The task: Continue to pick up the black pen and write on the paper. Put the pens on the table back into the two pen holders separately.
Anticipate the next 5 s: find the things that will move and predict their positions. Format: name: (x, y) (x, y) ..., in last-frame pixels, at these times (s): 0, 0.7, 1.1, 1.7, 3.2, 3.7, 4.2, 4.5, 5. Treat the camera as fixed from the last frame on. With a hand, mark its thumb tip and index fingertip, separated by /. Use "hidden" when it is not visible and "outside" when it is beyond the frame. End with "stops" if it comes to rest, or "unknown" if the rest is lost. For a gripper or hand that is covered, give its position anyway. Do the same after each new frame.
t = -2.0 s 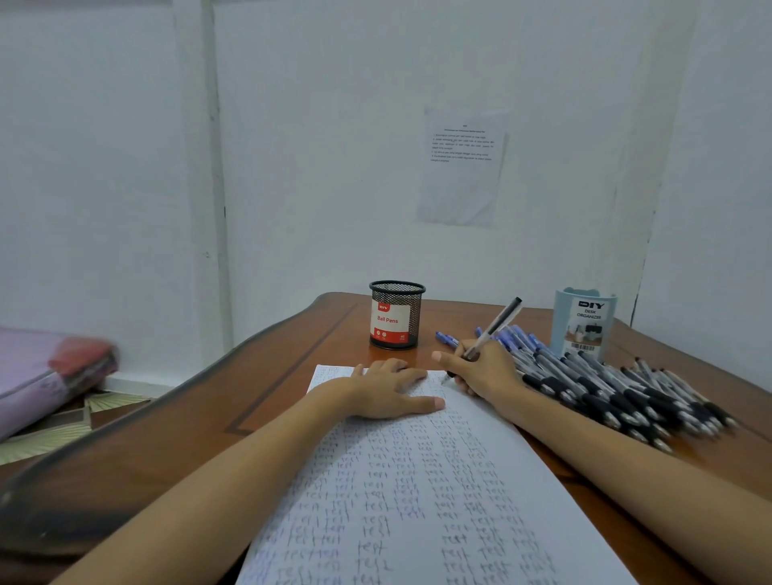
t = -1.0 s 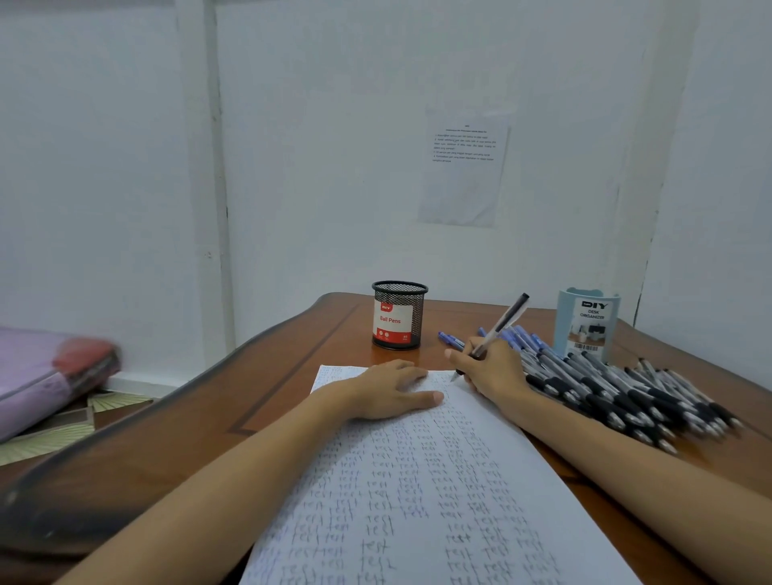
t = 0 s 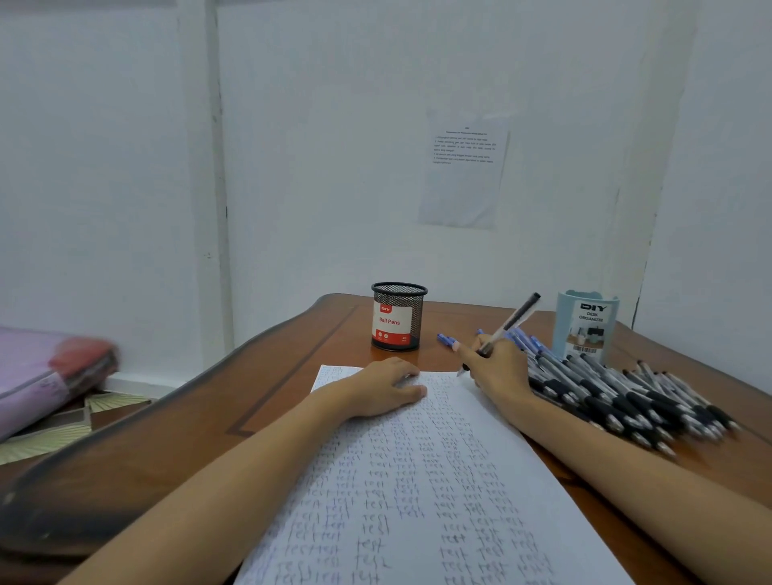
black gel pen: (502, 332) (526, 327) (517, 331) (532, 316) hidden hidden hidden hidden hidden
black mesh pen holder: (397, 316) (397, 316) (397, 316) (397, 316) (395, 317) (394, 305) (357, 288) (354, 342) (377, 404)
light blue plastic pen holder: (584, 327) (584, 327) (584, 327) (584, 327) (582, 330) (580, 314) (601, 281) (612, 355) (597, 411)
left hand: (427, 388)/(420, 370) (428, 388)/(423, 370) (427, 386)/(424, 371) (443, 393)/(449, 379) (408, 314)/(352, 286) (413, 296)/(378, 286) (369, 280)/(360, 267) (377, 340)/(356, 306) (407, 430)/(381, 349)
right hand: (455, 340)/(467, 363) (512, 311)/(509, 326) (512, 319)/(496, 334) (527, 314)/(522, 345) (570, 322)/(626, 299) (564, 315)/(594, 301) (593, 281)/(609, 260) (613, 362)/(614, 324) (598, 438)/(603, 373)

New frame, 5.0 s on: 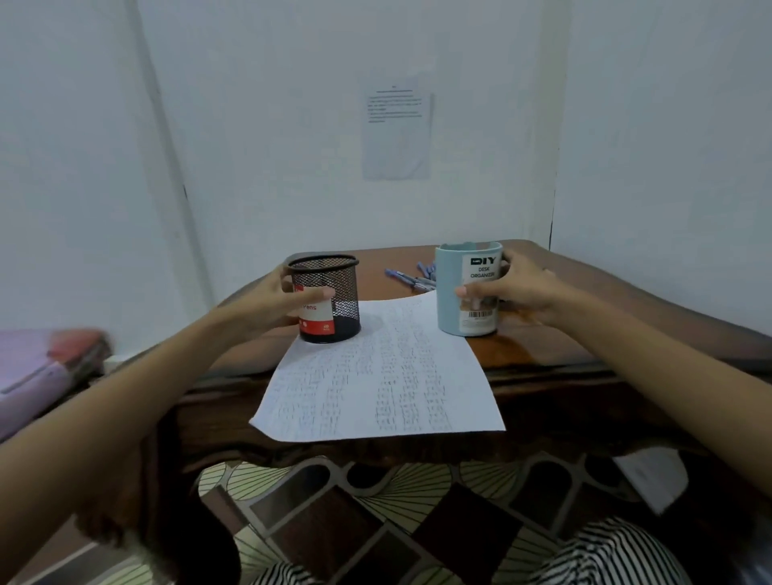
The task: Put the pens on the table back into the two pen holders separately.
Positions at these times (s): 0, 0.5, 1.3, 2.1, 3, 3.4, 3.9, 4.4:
black mesh pen holder: (326, 298) (314, 291) (289, 287) (304, 296) (298, 294) stops
light blue plastic pen holder: (468, 288) (478, 285) (467, 285) (462, 285) (469, 289) (472, 289) (473, 290) (480, 277)
handwritten sheet of paper: (376, 365) (360, 341) (327, 334) (320, 346) (306, 346) (337, 312) stops
left hand: (335, 295)/(326, 269) (331, 286)/(304, 263) (296, 289)/(291, 266) (318, 297)/(307, 269) (296, 304)/(304, 285) (297, 299)/(293, 281) (282, 301)/(283, 278) (246, 224)/(256, 228)
right hand: (456, 297)/(468, 264) (467, 294)/(479, 260) (451, 276)/(473, 241) (442, 306)/(465, 268) (464, 314)/(465, 274) (479, 304)/(475, 263) (484, 308)/(479, 263) (500, 255)/(484, 256)

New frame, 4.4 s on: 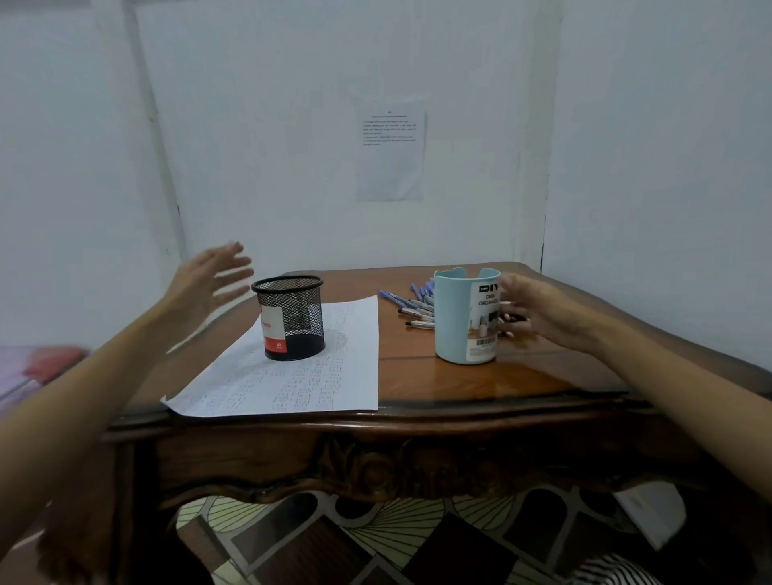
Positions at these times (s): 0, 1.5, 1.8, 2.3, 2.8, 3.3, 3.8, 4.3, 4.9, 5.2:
bunch of blue pens: (416, 298) (416, 298) (421, 288) (425, 290) (428, 293) (438, 293) (437, 293) (429, 292) stops
left hand: (238, 246)/(249, 251) (387, 280)/(374, 284) (411, 293)/(389, 288) (387, 290)/(375, 283) (374, 282)/(366, 276) (394, 282)/(383, 279) (402, 294)/(395, 297) (384, 274)/(387, 285) (375, 275)/(371, 279) (382, 276)/(381, 278)
right hand: (494, 284)/(477, 282) (416, 278)/(437, 273) (412, 284)/(428, 280) (412, 290)/(431, 283) (402, 293)/(422, 278) (435, 277)/(446, 276) (438, 278)/(461, 286) (392, 283)/(423, 276) (411, 292)/(420, 283) (412, 287)/(410, 266)

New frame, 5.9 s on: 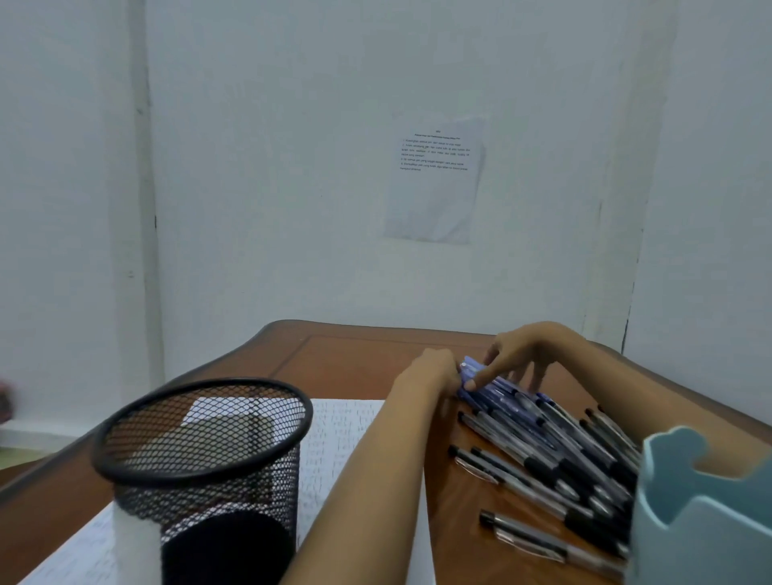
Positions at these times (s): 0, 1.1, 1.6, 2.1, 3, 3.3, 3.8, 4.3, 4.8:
bunch of blue pens: (498, 397) (493, 395) (500, 394) (496, 394) (478, 389) (486, 384) (490, 375) (499, 347) (587, 245)
left hand: (445, 379)/(453, 372) (461, 396)/(452, 380) (505, 399)/(463, 378) (480, 384)/(454, 378) (405, 367)/(398, 363) (416, 381)/(405, 376) (438, 391)/(408, 371) (435, 387)/(411, 374) (431, 346)/(428, 354)
right hand: (464, 389)/(486, 372) (561, 404)/(563, 397) (522, 392)/(536, 392) (478, 392)/(496, 366) (437, 378)/(458, 358) (460, 388)/(475, 374) (468, 382)/(479, 376) (472, 336)/(478, 331) (564, 229)/(580, 224)

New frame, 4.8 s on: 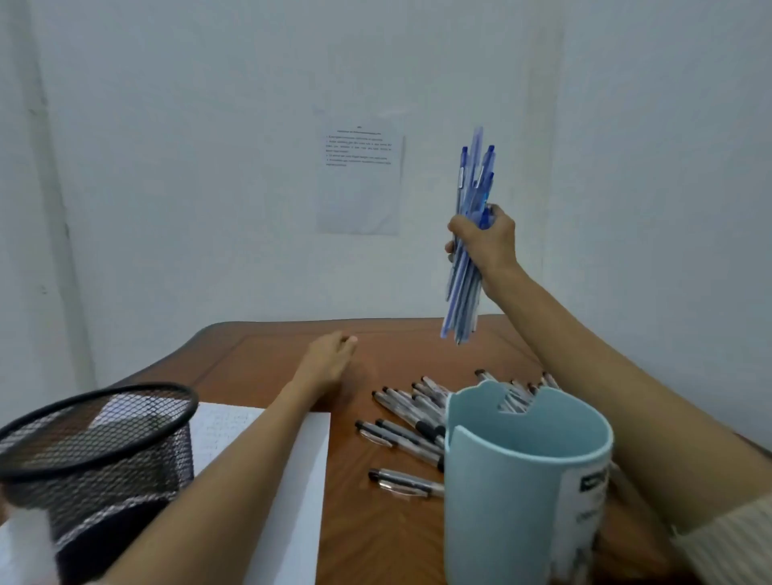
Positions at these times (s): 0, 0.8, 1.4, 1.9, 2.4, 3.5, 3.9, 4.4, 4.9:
light blue plastic pen holder: (526, 489) (506, 488) (506, 494) (509, 503) (512, 505) (519, 520) (533, 516) outside outside
bunch of blue pens: (470, 235) (667, 193) (558, 254) (547, 372) (524, 403) (521, 401) (533, 395) outside outside
left hand: (352, 335)/(352, 342) outside/(516, 465) outside/(512, 482) outside/(517, 482) outside/(514, 487) (368, 483)/(357, 440) (356, 506)/(344, 461) stops
right hand: (450, 223)/(462, 218) (618, 163)/(664, 145) (505, 247)/(532, 224) (507, 305)/(496, 293) (460, 297)/(448, 320) outside/(493, 398) (522, 547)/(528, 409) outside/(751, 381) outside

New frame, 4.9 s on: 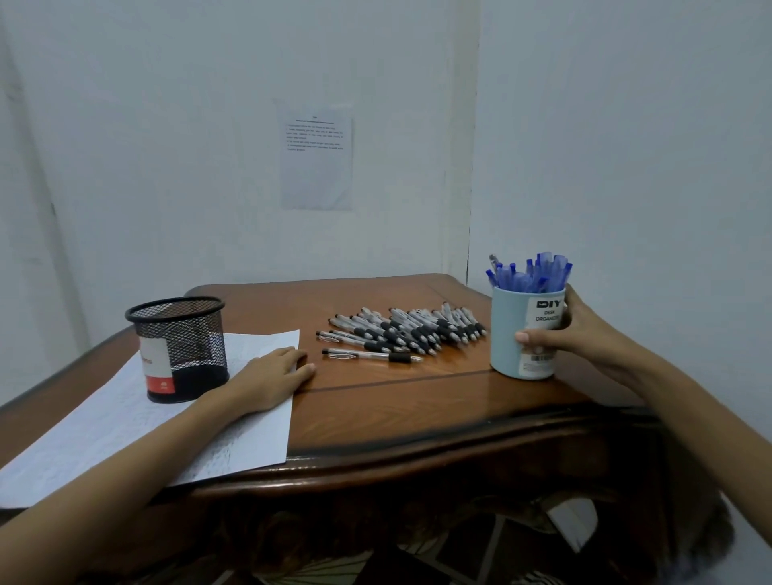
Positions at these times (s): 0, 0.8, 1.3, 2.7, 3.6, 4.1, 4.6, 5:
black mesh pen holder: (180, 350) (180, 350) (180, 350) (237, 338) (231, 341) stops
handwritten sheet of paper: (171, 410) (171, 410) (171, 410) (246, 401) (233, 396) stops
left hand: (315, 361)/(309, 345) (315, 361)/(308, 349) (307, 326)/(308, 304) (254, 372)/(224, 331) (376, 321)/(369, 330) (394, 310)/(347, 307) (399, 322)/(359, 310) (410, 315)/(363, 303)
right hand: (512, 342)/(526, 287) (513, 276)/(528, 244) (428, 205)/(440, 186) (297, 375)/(298, 358) (419, 299)/(454, 291) (407, 306)/(452, 301) (408, 324)/(433, 308) (404, 325)/(430, 303)

